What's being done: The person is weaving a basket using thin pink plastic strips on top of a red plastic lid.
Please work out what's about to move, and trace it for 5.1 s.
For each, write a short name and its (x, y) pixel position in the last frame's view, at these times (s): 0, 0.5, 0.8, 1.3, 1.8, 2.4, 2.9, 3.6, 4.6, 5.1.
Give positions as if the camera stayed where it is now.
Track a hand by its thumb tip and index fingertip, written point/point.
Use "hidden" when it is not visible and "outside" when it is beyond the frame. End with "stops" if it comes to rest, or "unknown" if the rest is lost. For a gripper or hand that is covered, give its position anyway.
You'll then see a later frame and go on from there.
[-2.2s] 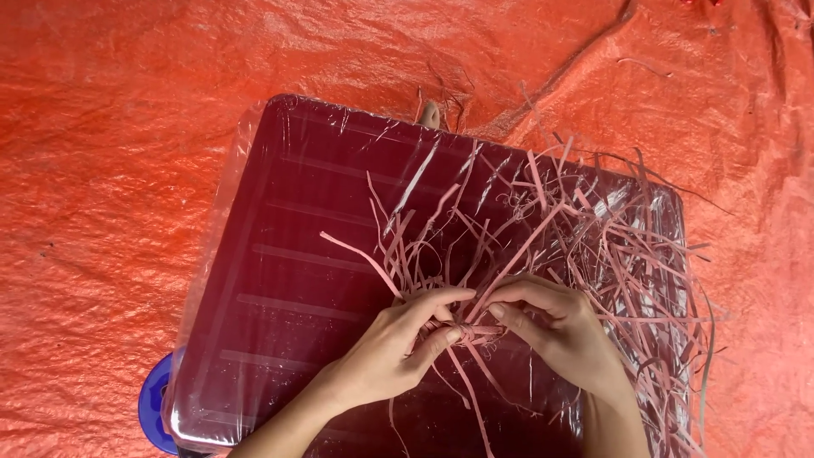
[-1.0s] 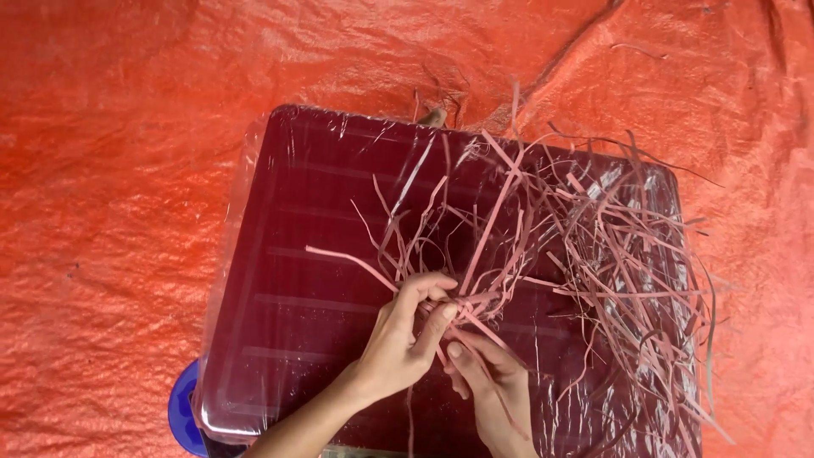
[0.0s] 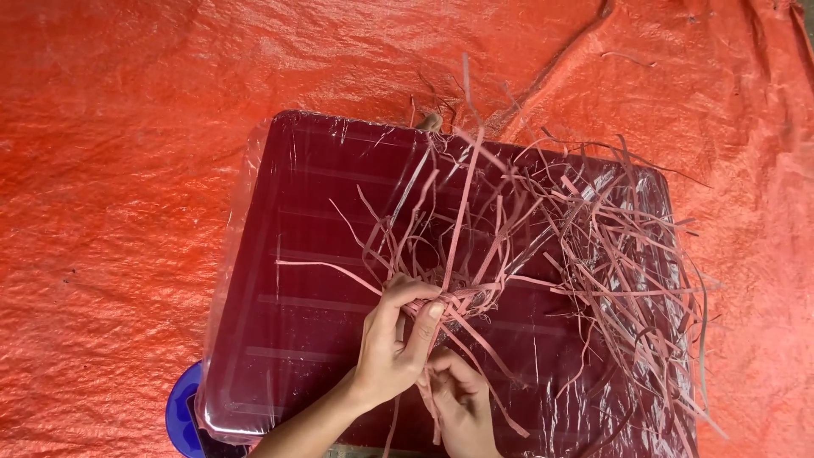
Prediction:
partly woven pink basket: (445, 304) (453, 312) (461, 332) (469, 334) (471, 330) (469, 320) (458, 308) (474, 308) (476, 311) (483, 296)
left hand: (437, 313)/(434, 293) (443, 318)/(441, 295) (466, 352)/(468, 321) (467, 353)/(470, 336) (467, 347)/(477, 334) (461, 333)/(459, 326) (440, 308)/(440, 288) (463, 331)/(453, 292) (458, 333)/(470, 306) (453, 314)/(438, 245)
right hand: (428, 375)/(421, 390) (439, 395)/(432, 398) (566, 377)/(560, 357) (502, 354)/(484, 337) (493, 346)/(478, 330) (495, 347)/(496, 317) (481, 342)/(498, 292) (506, 317)/(520, 296) (486, 352)/(492, 345) (497, 330)/(505, 325)

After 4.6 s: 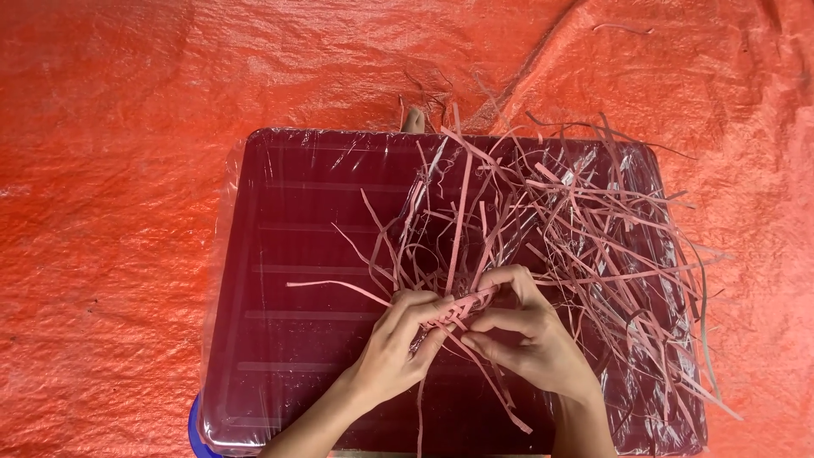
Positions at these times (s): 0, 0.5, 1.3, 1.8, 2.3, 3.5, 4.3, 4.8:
partly woven pink basket: (454, 307) (460, 292) (433, 302) (434, 307) (430, 311) (447, 324) (433, 320) (438, 314)
left hand: (441, 330)/(446, 303) (426, 313)/(405, 245) (424, 323)/(440, 303) (414, 316)/(431, 294) (420, 330)/(431, 296) (442, 348)/(455, 325) (431, 341)/(440, 313) (427, 338)/(438, 300)
right hand: (465, 347)/(470, 340) (476, 324)/(483, 319) (452, 347)/(455, 306) (465, 334)/(455, 329) (455, 345)/(447, 337) (501, 300)/(496, 294) (453, 308)/(438, 276) (466, 292)/(458, 305)

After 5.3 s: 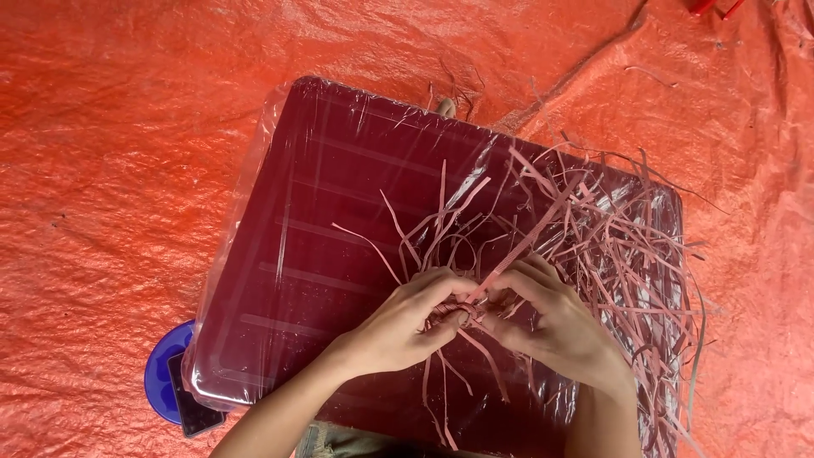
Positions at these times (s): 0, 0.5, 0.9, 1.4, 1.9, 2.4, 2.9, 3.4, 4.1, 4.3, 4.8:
partly woven pink basket: (466, 309) (464, 299) (460, 292) (451, 292) (460, 297) (462, 295) (460, 296) (459, 296) (458, 302) stops
left hand: (460, 324)/(476, 296) (460, 311)/(467, 272) (452, 299)/(461, 277) (445, 300)/(457, 262) (446, 307)/(456, 281) (454, 302)/(457, 268) (448, 299)/(462, 271) (446, 295)/(456, 280) (449, 308)/(462, 282) (446, 304)/(463, 282) (449, 305)/(470, 282)
right hand: (485, 322)/(482, 300) (467, 317)/(478, 287) (465, 305)/(482, 289) (461, 310)/(459, 287) (478, 298)/(472, 293) (489, 293)/(483, 283) (480, 288)/(466, 287) (480, 286)/(464, 288) (493, 306)/(474, 300) (486, 302)/(467, 292) (480, 302)/(459, 293)

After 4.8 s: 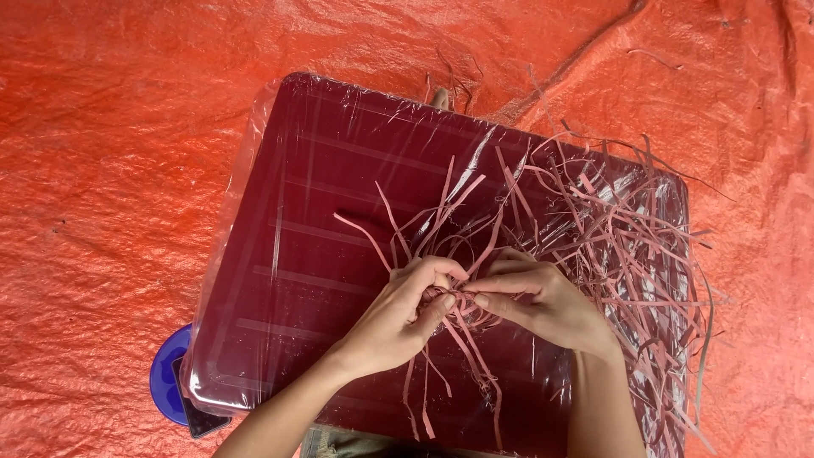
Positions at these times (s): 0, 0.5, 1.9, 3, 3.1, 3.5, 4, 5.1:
partly woven pink basket: (458, 300) (460, 300) (465, 275) (437, 264) (435, 263) (433, 261) (426, 261) (463, 300)
left hand: (446, 304)/(467, 279) (451, 302)/(471, 277) (444, 297)/(447, 257) (431, 280)/(421, 240) (430, 279)/(421, 240) (428, 277)/(419, 238) (417, 273)/(411, 245) (461, 321)/(470, 274)
right hand: (477, 300)/(456, 291) (477, 301)/(458, 297) (518, 276)/(521, 260) (447, 288)/(442, 293) (443, 284)/(434, 283) (448, 294)/(445, 277) (425, 313)/(424, 324) (489, 312)/(481, 285)

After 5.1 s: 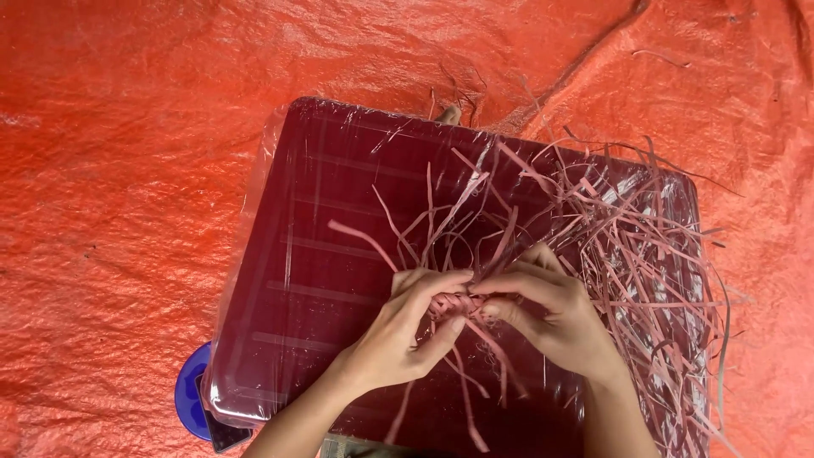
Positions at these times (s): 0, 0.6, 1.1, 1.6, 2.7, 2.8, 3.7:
partly woven pink basket: (459, 304) (477, 304) (478, 309) (480, 302) (451, 277) (451, 281) (469, 305)
left hand: (458, 325)/(465, 279) (451, 324)/(468, 289) (450, 326)/(471, 291) (449, 319)/(467, 286) (437, 297)/(442, 261) (438, 303)/(442, 256) (450, 315)/(472, 296)
right hand: (485, 316)/(476, 290) (513, 305)/(496, 290) (504, 314)/(488, 301) (502, 309)/(486, 291) (488, 329)/(494, 320) (493, 328)/(498, 315) (491, 312)/(472, 294)

